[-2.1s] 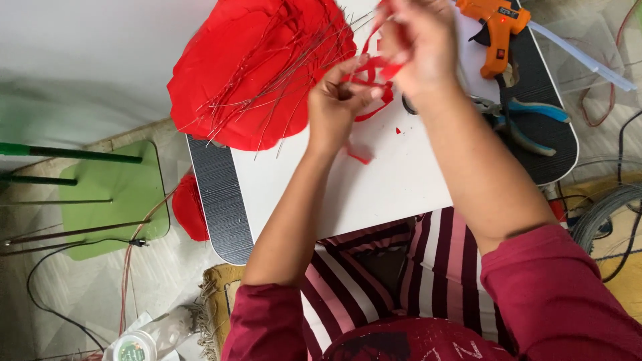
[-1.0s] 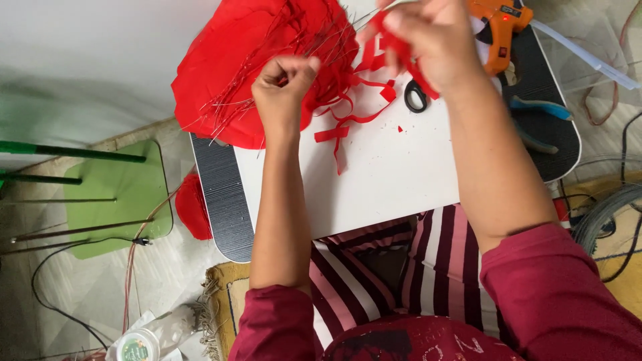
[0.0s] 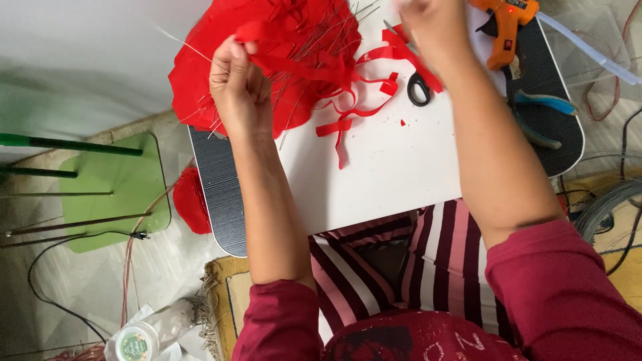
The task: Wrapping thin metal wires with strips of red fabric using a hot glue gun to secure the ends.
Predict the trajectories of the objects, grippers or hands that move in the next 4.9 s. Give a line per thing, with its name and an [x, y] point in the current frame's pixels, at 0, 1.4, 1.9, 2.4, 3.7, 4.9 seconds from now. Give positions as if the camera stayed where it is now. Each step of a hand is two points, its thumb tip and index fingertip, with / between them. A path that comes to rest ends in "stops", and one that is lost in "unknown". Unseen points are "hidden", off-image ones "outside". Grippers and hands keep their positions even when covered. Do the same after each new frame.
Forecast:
thin metal wire: [201, 54] [265, 50] [322, 57] [309, 53] [322, 60] [317, 53]
long red fabric strip: [286, 62] [317, 69] [336, 102] [340, 101] [351, 124] [351, 124]
left hand: [235, 46]/[240, 41] [290, 77]/[291, 86] [318, 73]/[326, 70] [308, 64]/[326, 64] [315, 58]/[336, 71] [317, 62]/[329, 44]

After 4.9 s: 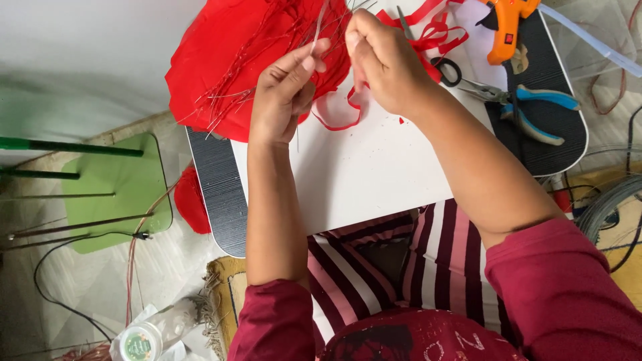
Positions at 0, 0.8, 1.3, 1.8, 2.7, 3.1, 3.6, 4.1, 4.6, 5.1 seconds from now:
thin metal wire: [312, 52] [298, 46] [315, 56] [313, 60] [297, 56] [309, 61] [317, 67] [358, 63] [367, 137] [370, 116]
left hand: [312, 61]/[324, 43] [305, 60]/[311, 43] [319, 60]/[326, 64] [336, 70]/[326, 53] [322, 63]/[320, 67] [329, 77]/[335, 48] [332, 73]/[344, 54] [346, 69]/[372, 95] [310, 63]/[318, 57] [308, 65]/[313, 65]
right hand: [362, 41]/[358, 55] [344, 39]/[336, 91] [324, 63]/[345, 94] [327, 54]/[363, 82] [339, 52]/[330, 52] [337, 45]/[336, 44] [369, 19]/[366, 28] [355, 31]/[351, 45] [329, 92]/[341, 112] [327, 69]/[349, 108]

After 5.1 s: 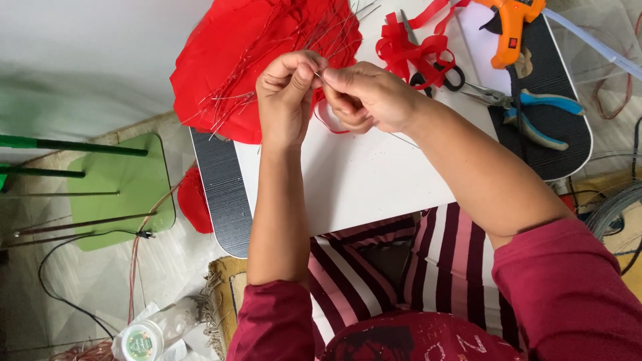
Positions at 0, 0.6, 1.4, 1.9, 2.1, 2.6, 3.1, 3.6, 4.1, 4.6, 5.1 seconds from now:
orange hot glue gun: [514, 19] [514, 19] [516, 7] [515, 7] [533, 0] [479, 34] [476, 39] [497, 39] [502, 35] [503, 32] [507, 37]
thin metal wire: [371, 118] [370, 141] [339, 131] [342, 135] [343, 147] [363, 138] [368, 141] [352, 142] [355, 132] stops
left hand: [310, 67]/[315, 68] [313, 76]/[313, 78] [300, 49]/[313, 47] [349, 71]/[361, 60] [350, 65]/[358, 73] [372, 75]/[376, 81] [380, 83]/[384, 86] [379, 83]/[386, 84] [369, 84]/[369, 77] [369, 83]/[367, 73] [374, 84]/[366, 75]
right hand: [329, 71]/[350, 111] [319, 82]/[355, 114] outside/[538, 13] [503, 28]/[516, 47] [525, 11]/[525, 15] [474, 79]/[470, 55] [466, 80]/[466, 57] [484, 80]/[497, 62] [490, 80]/[507, 54] [493, 77]/[514, 58] [498, 84]/[512, 60]

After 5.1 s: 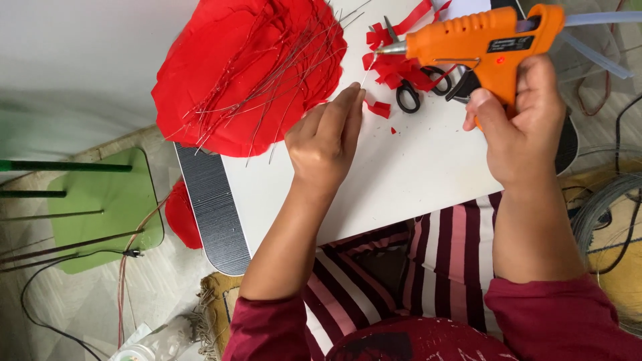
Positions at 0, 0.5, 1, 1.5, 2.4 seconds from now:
orange hot glue gun: [490, 46] [498, 47] [496, 54] [501, 57] outside
thin metal wire: [343, 145] [341, 155] [340, 157] [339, 158] [336, 149]
left hand: [360, 96]/[351, 88] [358, 95]/[371, 104] [354, 92]/[367, 101] [353, 92]/[366, 101] [336, 86]/[345, 90]
right hand: [483, 92]/[496, 69] [490, 91]/[506, 66] [487, 96]/[508, 71] [490, 100]/[511, 68] outside

